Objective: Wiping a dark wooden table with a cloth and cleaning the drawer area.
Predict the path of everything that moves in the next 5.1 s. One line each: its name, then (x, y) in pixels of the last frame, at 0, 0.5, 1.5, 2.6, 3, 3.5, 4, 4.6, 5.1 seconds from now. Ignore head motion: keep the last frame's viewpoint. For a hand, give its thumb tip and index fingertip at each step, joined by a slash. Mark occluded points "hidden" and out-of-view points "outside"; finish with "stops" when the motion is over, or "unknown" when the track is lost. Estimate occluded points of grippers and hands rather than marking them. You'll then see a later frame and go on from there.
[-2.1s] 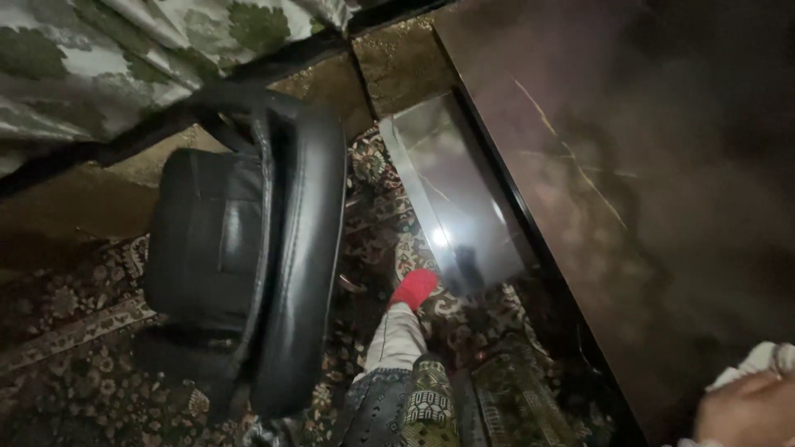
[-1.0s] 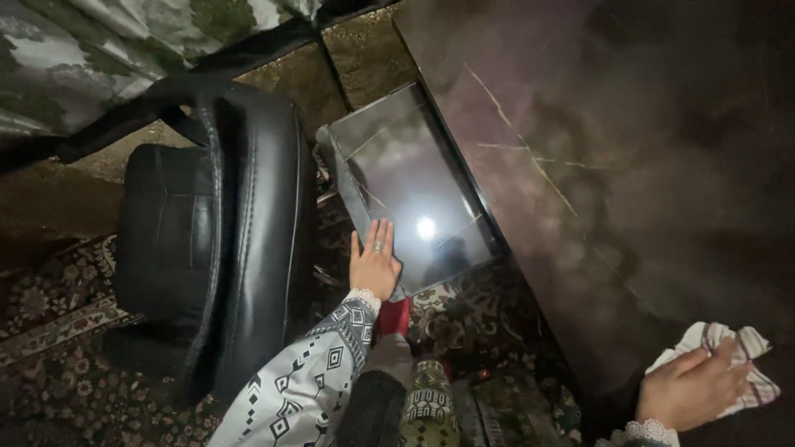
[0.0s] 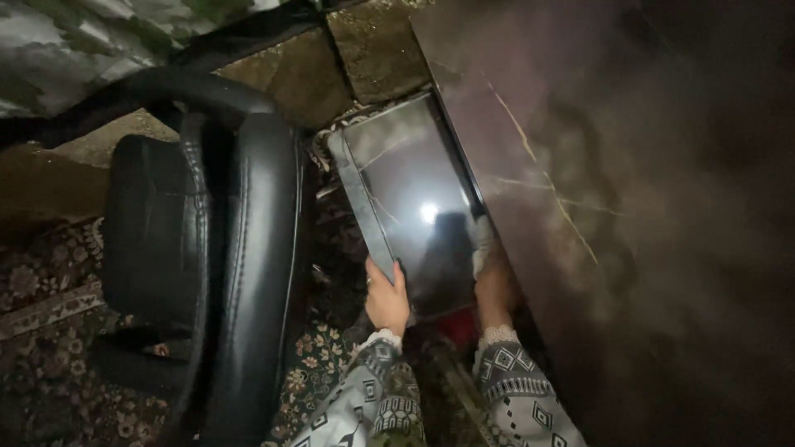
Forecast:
white cloth with red stripes: (483, 245) (394, 215) (408, 217) (491, 257) (401, 173) (344, 171) (398, 297) (449, 308) (394, 144)
dark glossy sliding drawer tray: (407, 209) (409, 199) (428, 197) (415, 200) (426, 195) (422, 202) (420, 210) (437, 213) (444, 186)
left hand: (395, 261)/(366, 251) (374, 260)/(361, 248) (392, 265)/(378, 258) (396, 273)/(384, 264) (387, 274)/(376, 270) (383, 276)/(385, 274) (359, 281)/(362, 272) (406, 270)/(431, 264) (408, 272)/(445, 267)
right hand: (486, 257)/(496, 246) (385, 233)/(379, 206) (394, 241)/(386, 211) (485, 262)/(493, 244) (399, 191)/(391, 168) (340, 192)/(326, 169) (401, 326)/(385, 301) (450, 334)/(447, 307) (398, 170)/(386, 134)

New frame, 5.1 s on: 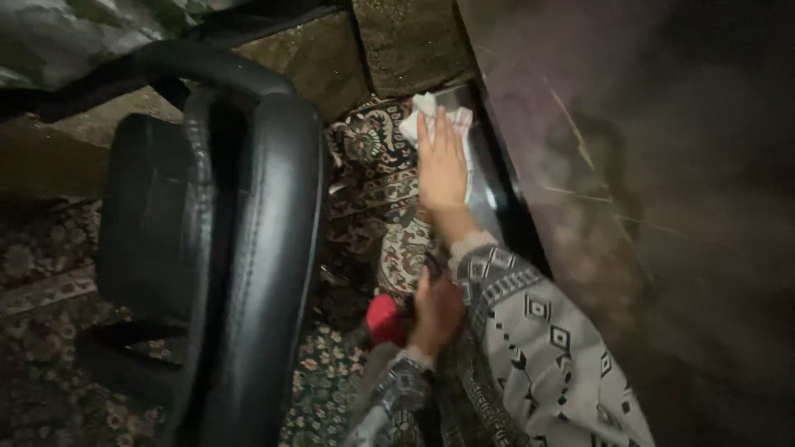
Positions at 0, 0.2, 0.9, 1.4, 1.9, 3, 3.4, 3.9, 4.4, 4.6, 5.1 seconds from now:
white cloth with red stripes: (435, 127) (448, 120) (483, 193) (498, 274) (501, 268) (493, 136) (538, 250) (529, 290) (497, 363) (519, 373) (565, 268)
dark glossy sliding drawer tray: (477, 180) (490, 179) (488, 189) (485, 198) (486, 197) (463, 173) (477, 190) (481, 196) (498, 203) (494, 190) (485, 178)
left hand: (427, 264)/(468, 264) (437, 271)/(475, 266) (447, 267)/(477, 264) (442, 271)/(463, 267) (442, 272)/(465, 269) (472, 279)/(466, 271) (473, 280)/(470, 268) (460, 288)/(460, 276) (493, 284)/(485, 275) (508, 268)/(506, 269) (467, 280)/(466, 270)
right hand: (434, 155)/(428, 115) (443, 148)/(440, 112) (471, 222)/(475, 191) (489, 292)/(490, 262) (489, 286)/(488, 251) (503, 145)/(508, 134) (548, 235)/(554, 238) (515, 300)/(525, 273) (491, 365)/(485, 356) (516, 404)/(516, 383) (538, 293)/(547, 250)

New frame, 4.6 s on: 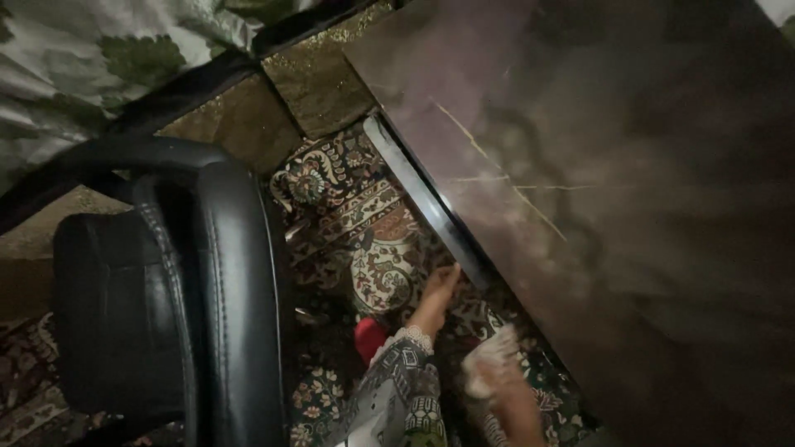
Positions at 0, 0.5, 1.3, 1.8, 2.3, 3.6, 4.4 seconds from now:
white cloth with red stripes: (491, 360) (486, 252) (500, 270) (424, 71) (543, 241) (636, 286) (601, 319)
dark glossy sliding drawer tray: (427, 202) (428, 170) stops
left hand: (456, 267)/(457, 269) (422, 287)/(419, 279) (370, 172)/(375, 161) (378, 127)/(382, 119) (468, 214)/(468, 173) (514, 283)/(525, 195) (515, 287)/(524, 201)
right hand: (494, 390)/(491, 370) (472, 279)/(467, 240) (481, 293)/(480, 251) (409, 101)/(406, 60) (525, 242)/(549, 226) (616, 283)/(641, 269) (579, 316)/(604, 293)

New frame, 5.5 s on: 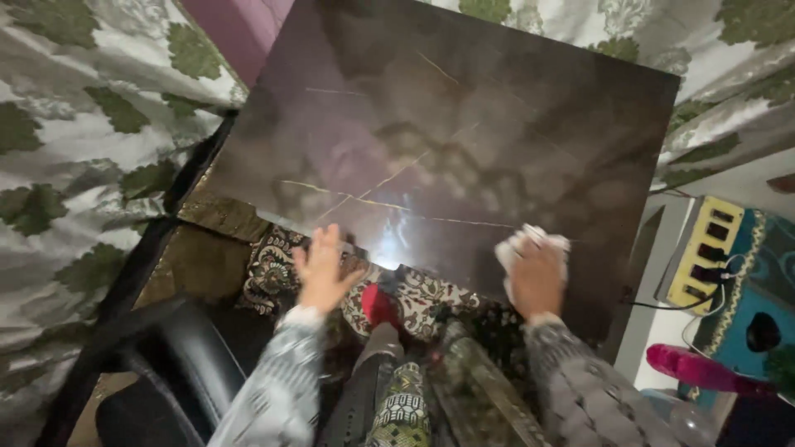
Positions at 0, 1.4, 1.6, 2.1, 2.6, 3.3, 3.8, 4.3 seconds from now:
white cloth with red stripes: (532, 256) (453, 262) (414, 216) (394, 216) (509, 295) (512, 262) (515, 251) (511, 241)
left hand: (358, 279)/(329, 232) (229, 332)/(184, 312) (229, 331)/(184, 313) (225, 334)/(180, 319) (248, 373)/(197, 350) (292, 442)/outside (300, 431)/(221, 446) (299, 424)/(220, 437)
right hand: (511, 267)/(516, 243) (438, 271)/(445, 243) (400, 230)/(403, 201) (390, 229)/(386, 202) (497, 313)/(491, 284) (519, 274)/(501, 262) (529, 264)/(503, 247) (526, 256)/(500, 239)

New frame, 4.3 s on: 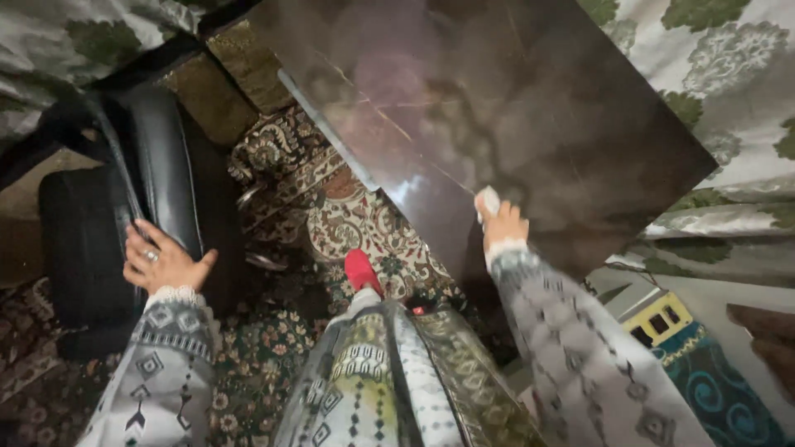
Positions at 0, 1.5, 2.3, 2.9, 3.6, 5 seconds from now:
white cloth with red stripes: (487, 204) (457, 213) (473, 234) (451, 251) (541, 301) (496, 252)
right hand: (491, 223)/(478, 197) (467, 229)/(447, 205) (477, 259)/(468, 234) (441, 270)/(442, 247) (526, 304)/(564, 301) (474, 254)/(497, 230)

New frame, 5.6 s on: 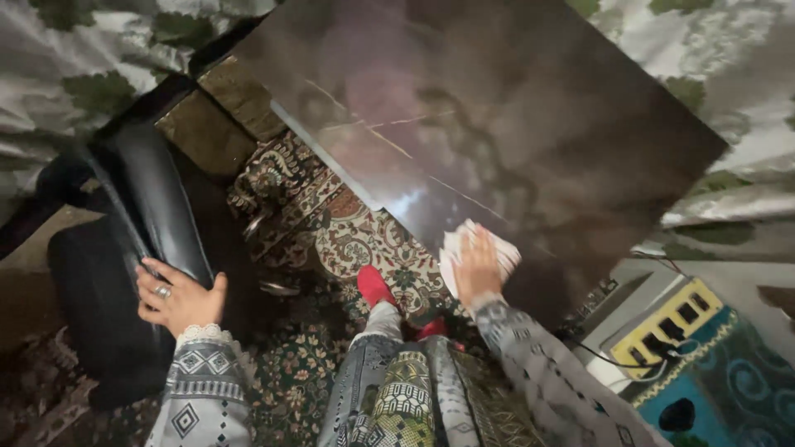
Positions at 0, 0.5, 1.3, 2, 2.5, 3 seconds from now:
white cloth with red stripes: (477, 257) (389, 183) (335, 154) (363, 188) (511, 278) (457, 245)
left hand: (221, 276)/(143, 262) (209, 284)/(134, 271) (203, 272)/(128, 260) (196, 274)/(117, 262) (195, 273)/(116, 259) (372, 241)/(371, 197)
right hand: (451, 258)/(466, 230) (369, 191)/(379, 161) (329, 165)/(319, 138) (350, 209)/(351, 173) (490, 278)/(508, 250) (435, 249)/(452, 223)

